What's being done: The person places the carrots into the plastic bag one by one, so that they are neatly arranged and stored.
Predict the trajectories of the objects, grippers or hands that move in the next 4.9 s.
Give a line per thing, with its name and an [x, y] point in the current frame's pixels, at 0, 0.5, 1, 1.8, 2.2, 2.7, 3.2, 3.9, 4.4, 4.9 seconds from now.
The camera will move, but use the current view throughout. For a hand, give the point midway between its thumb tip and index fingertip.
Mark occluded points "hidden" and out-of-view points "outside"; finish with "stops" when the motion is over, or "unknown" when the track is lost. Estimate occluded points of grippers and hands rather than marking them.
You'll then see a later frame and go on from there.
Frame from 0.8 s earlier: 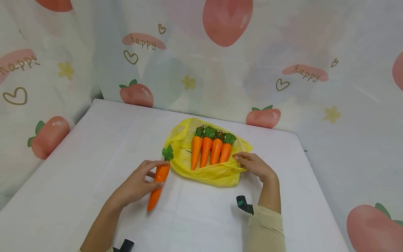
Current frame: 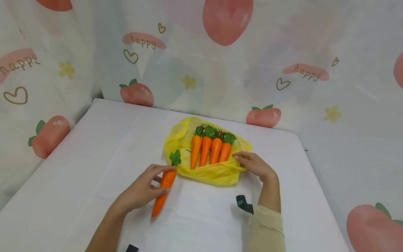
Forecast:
orange carrot with green leaves: [166, 185] [172, 178] [175, 168] [181, 159] [181, 154] [184, 149] [186, 147] stops
left hand: [181, 179] [186, 173] [188, 163] [194, 155] [194, 149] [196, 143] [198, 140] stops

